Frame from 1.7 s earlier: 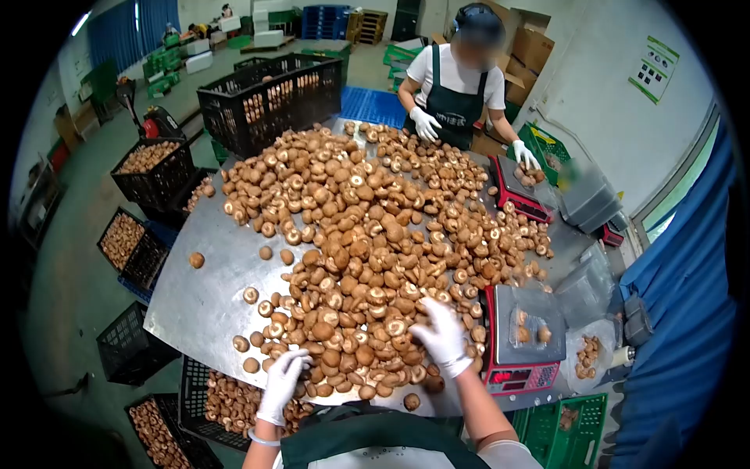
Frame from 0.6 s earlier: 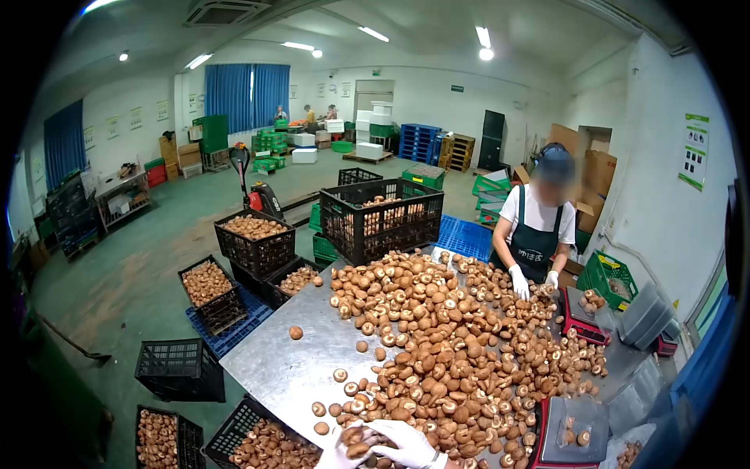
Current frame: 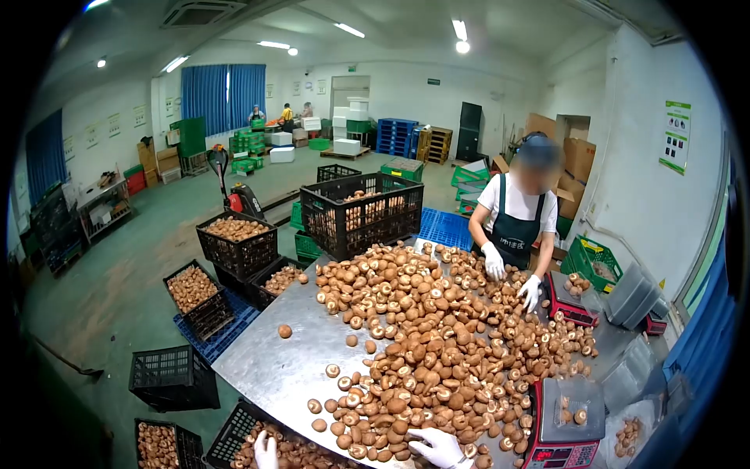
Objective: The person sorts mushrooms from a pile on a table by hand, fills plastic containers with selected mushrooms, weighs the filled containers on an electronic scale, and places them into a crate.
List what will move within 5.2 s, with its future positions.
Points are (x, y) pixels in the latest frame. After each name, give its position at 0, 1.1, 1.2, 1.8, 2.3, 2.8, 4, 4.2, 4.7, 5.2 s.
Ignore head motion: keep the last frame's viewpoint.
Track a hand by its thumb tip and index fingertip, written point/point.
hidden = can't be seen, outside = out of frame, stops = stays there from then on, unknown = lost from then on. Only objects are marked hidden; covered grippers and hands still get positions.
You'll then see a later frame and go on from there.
handful of brown mushrooms: hidden hidden hidden hidden (363, 425) hidden (344, 441) (342, 441) outside (313, 456)
left hand: (274, 439)/(267, 432) (386, 465)/(378, 438) (387, 453)/(380, 428) (382, 453)/(380, 434) (356, 446)/(355, 434) (371, 438)/(369, 422) (337, 442)/(338, 430) (336, 443)/(337, 430) (306, 468)/(317, 462) (306, 460)/(314, 448)
right hand: (412, 443)/(411, 430) (399, 464)/(393, 443) (396, 452)/(386, 432) (390, 449)/(390, 420) (390, 417)/(387, 397) (408, 403)/(400, 397) (383, 416)/(384, 404) (363, 440)/(356, 423) (354, 439)/(351, 422) (331, 442)/(323, 432)

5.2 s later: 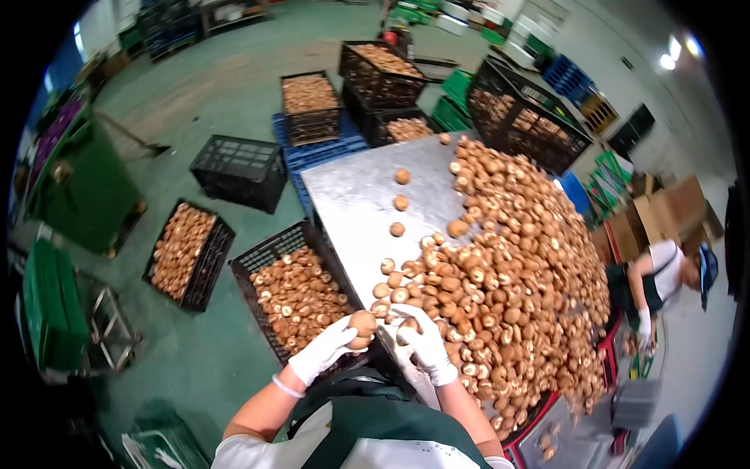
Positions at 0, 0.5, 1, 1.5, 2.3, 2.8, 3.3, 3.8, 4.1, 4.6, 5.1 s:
handful of brown mushrooms: (362, 327) (341, 324) (375, 321) (480, 359) (554, 445) stops
handful of brown mushrooms: hidden hidden hidden hidden hidden hidden hidden (494, 289) (483, 293) (483, 300) (491, 310)
left hand: (358, 332)/(370, 319) (333, 309)/(350, 311) (367, 298)/(387, 304) (453, 341)/(465, 326) (430, 373)/(440, 364) (410, 323)/(418, 304) (469, 301)/(479, 284) (484, 296)/(490, 284) (472, 282)/(479, 282) (470, 303)/(474, 284) (481, 321)/(486, 298)
right hand: (399, 327)/(396, 309) (402, 317)/(415, 299) (444, 316)/(426, 304) (496, 362)/(487, 348) (493, 372)/(514, 360) (453, 326)/(476, 302) (500, 313)/(517, 304) (496, 332)/(499, 319) (507, 311)/(508, 307) (485, 311)/(489, 305) (487, 318)/(488, 300)

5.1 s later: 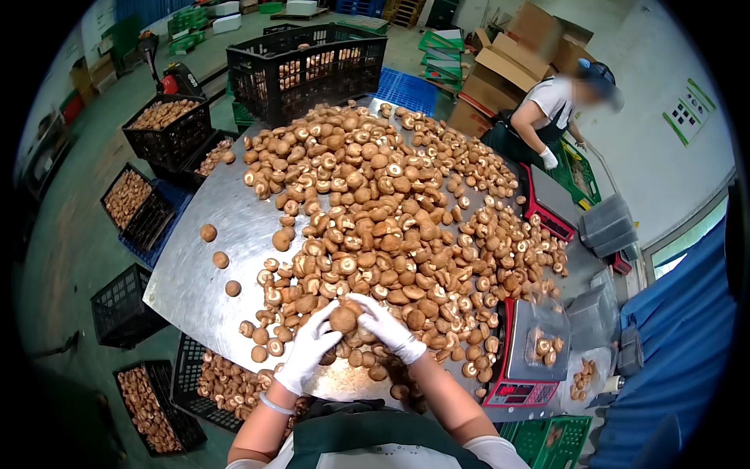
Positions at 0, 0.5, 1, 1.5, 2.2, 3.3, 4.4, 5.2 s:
handful of brown mushrooms: (345, 318) (392, 314) (402, 304) (554, 341) (550, 348) stops
left hand: (344, 335)/(337, 302) (364, 273)/(363, 259) (380, 283)/(385, 271) (337, 312)/(341, 301) (315, 289)/(299, 262) (328, 268)/(322, 237) (441, 374)/(445, 379) (525, 368)/(528, 353)
right hand: (353, 321)/(347, 297) (403, 303)/(386, 294) (415, 297)/(401, 280) (546, 333)/(567, 326) (347, 282)/(353, 245) (348, 319)/(347, 300) (519, 394)/(511, 384) (581, 320)/(575, 312)

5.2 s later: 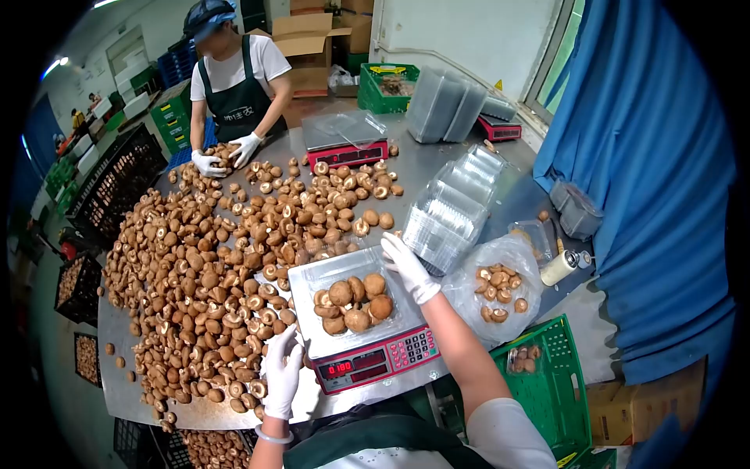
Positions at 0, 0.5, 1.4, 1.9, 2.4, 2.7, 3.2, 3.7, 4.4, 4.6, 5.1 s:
clear plastic clamshell container: (354, 304) (353, 304) (343, 299) (537, 353) (525, 407) (529, 379) hidden hidden hidden hidden hidden
clear plastic clamshell container: hidden hidden hidden hidden hidden hidden hidden (443, 229) (368, 305) (354, 302) (354, 302)
handful of brown mushrooms: (355, 301) (355, 302) (336, 294) (533, 353) (527, 405) (530, 378) hidden hidden hidden hidden hidden
left hand: (299, 348)/(293, 329) (308, 337)/(307, 325) (321, 334)/(315, 327) (420, 371)/(425, 354) (414, 368)/(415, 362) (390, 372)/(392, 364) (326, 382)/(330, 368) (275, 416)/(278, 405) (198, 415)/(197, 406) (166, 395)/(156, 384) (172, 413)/(157, 402)
right hand: (385, 242)/(384, 235) (394, 306)/(398, 295) (373, 282)/(372, 295) (558, 366)/(556, 369) (515, 408)/(533, 420) (523, 383)/(536, 391) (494, 236)/(501, 220) (470, 213)/(476, 220) (350, 339)/(349, 314) (237, 377)/(234, 360) (184, 392)/(174, 377)

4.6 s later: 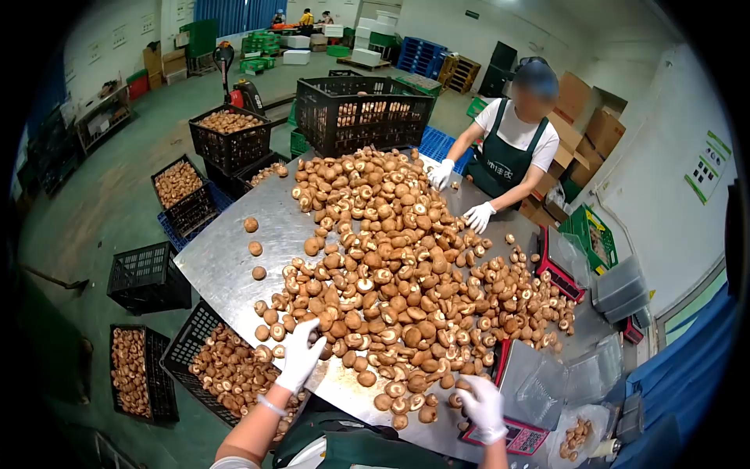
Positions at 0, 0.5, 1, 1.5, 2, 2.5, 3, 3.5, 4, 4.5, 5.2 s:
handful of brown mushrooms: hidden hidden hidden hidden hidden hidden (299, 345) (304, 355) (300, 366) (303, 363) (293, 345)
left hand: (326, 344)/(320, 324) (306, 359)/(299, 337) (271, 362)/(269, 353) (285, 362)/(279, 357) (277, 329)/(275, 311) (291, 307)/(292, 297) (298, 325)/(313, 333) (306, 337)/(312, 349) (302, 339)/(319, 337) (295, 330)/(321, 346) (283, 319)/(309, 323)
right hand: (459, 393)/(466, 379) (334, 350)/(338, 330) (313, 346)/(311, 327) (305, 347)/(301, 334) (302, 333)/(306, 316) (316, 332)/(314, 322) (347, 319)/(363, 291) (361, 311)/(368, 295) (344, 327)/(352, 310) (345, 317)/(344, 308) (343, 324)/(331, 324)

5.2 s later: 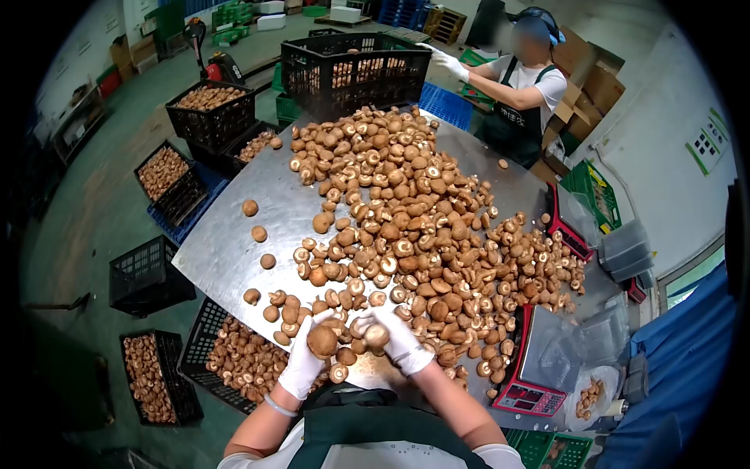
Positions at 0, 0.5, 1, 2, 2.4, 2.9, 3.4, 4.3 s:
handful of brown mushrooms: (323, 342) (384, 345) (570, 355) (561, 362) stops
left hand: (309, 317)/(336, 315) (382, 356)/(376, 319) (302, 335)/(300, 319) (340, 326)/(337, 306) (341, 325)/(337, 306) (305, 285)/(294, 266) (314, 285)/(301, 265) (317, 286)/(305, 269)
right hand: (373, 311)/(359, 312) (396, 328)/(378, 323) (562, 352)/(578, 347) (385, 338)/(397, 305) (420, 301)/(424, 283) (479, 300)/(500, 287) (470, 306)/(492, 294) (472, 306)/(491, 295)

